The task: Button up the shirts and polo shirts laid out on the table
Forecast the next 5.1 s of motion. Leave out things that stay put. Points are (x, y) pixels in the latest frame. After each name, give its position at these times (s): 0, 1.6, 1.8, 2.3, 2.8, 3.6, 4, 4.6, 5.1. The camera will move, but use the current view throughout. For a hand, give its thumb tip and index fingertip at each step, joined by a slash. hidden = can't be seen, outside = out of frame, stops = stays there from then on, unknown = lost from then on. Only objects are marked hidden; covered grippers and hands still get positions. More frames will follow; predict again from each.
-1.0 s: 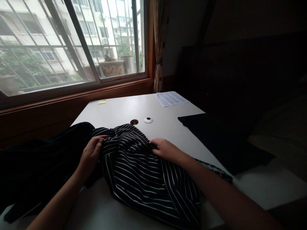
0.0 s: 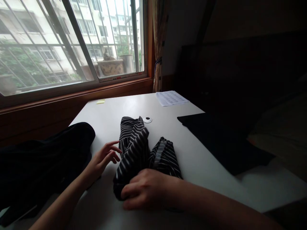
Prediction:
black shirt with white stripes: (139, 157) (135, 134) (135, 139) (137, 148) (139, 139) (139, 170) (140, 172) (144, 176) (143, 177)
right hand: (133, 201)/(128, 206) (181, 118)/(180, 117) (173, 121)/(174, 115) (152, 153)/(149, 147) (193, 112)/(193, 119) (148, 160)/(143, 154) (154, 169)/(155, 170) (143, 155)/(139, 145) (141, 153)/(139, 149)

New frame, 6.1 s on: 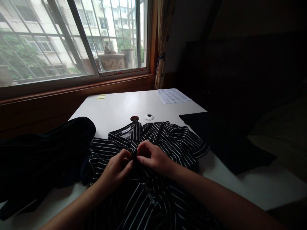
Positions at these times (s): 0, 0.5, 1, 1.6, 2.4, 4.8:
left hand: (132, 161)/(132, 161) (134, 159)/(132, 163) (133, 158)/(132, 160) (134, 161)/(134, 162) (132, 156)/(130, 163) (86, 149)/(95, 140)
right hand: (138, 159)/(138, 152) (138, 161)/(140, 161) (138, 159)/(142, 161) (138, 164)/(140, 165) (137, 163)/(140, 165) (157, 135)/(156, 136)

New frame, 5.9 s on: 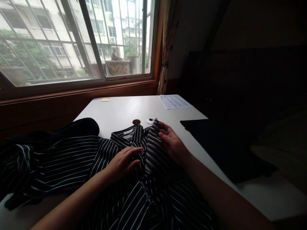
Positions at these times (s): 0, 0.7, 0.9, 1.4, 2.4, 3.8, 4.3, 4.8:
left hand: (139, 162)/(143, 150) (133, 152)/(133, 139) (133, 151)/(133, 140) (142, 180)/(143, 163) (135, 153)/(137, 151) (138, 158)/(139, 160) (140, 161)/(139, 158) (140, 160)/(139, 159)
right hand: (161, 132)/(160, 124) (150, 142)/(148, 143) (147, 146)/(145, 145) (148, 152)/(143, 144) (141, 160)/(141, 152) (144, 155)/(145, 157) stops

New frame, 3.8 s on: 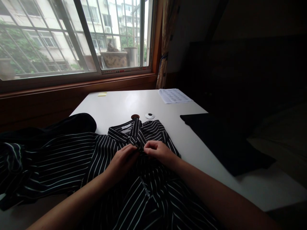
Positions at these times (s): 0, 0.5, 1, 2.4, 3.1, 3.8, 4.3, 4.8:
left hand: (138, 153)/(139, 155) (139, 156)/(139, 153) (140, 156)/(139, 155) (133, 150)/(132, 148) (133, 151)/(133, 147) (134, 155)/(138, 156) (141, 165)/(148, 164) (141, 174)/(150, 173)
right hand: (144, 151)/(145, 152) (143, 152)/(142, 152) (143, 152)/(143, 151) (153, 137)/(155, 137) (140, 171)/(138, 150) unknown

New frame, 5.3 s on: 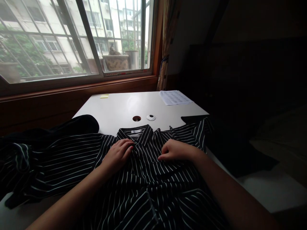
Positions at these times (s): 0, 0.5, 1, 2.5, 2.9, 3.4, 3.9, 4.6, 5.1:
black shirt with white stripes: (144, 179) (142, 180) (135, 178) (140, 156) (139, 155) (138, 155) (138, 156) (140, 157) (141, 156)
left hand: (133, 148)/(136, 144) (132, 150)/(134, 140) (130, 148)/(131, 138) (136, 132)/(137, 132) (136, 134)/(137, 135) (137, 134)/(135, 135) (137, 133)/(134, 135) (136, 133)/(134, 131) (137, 134)/(136, 133)
right hand: (160, 159)/(168, 162) (147, 146)/(148, 148) (138, 142)/(137, 138) (141, 135)/(140, 131) (139, 137)/(139, 132) (139, 136)/(139, 133) (139, 138)/(138, 131) (140, 135)/(140, 132) (142, 135)/(139, 134)

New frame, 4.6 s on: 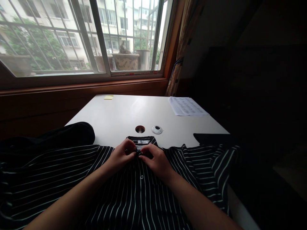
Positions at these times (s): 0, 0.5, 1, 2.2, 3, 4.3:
left hand: (136, 152)/(135, 149) (137, 154)/(137, 152) (137, 156)/(141, 153) (136, 158)/(136, 159) (137, 156)/(138, 157) (134, 148)/(134, 144)
right hand: (141, 156)/(141, 152) (143, 155)/(140, 154) (145, 152)/(143, 151) (142, 156)/(139, 156) (143, 156)/(140, 158) (154, 145)/(153, 143)

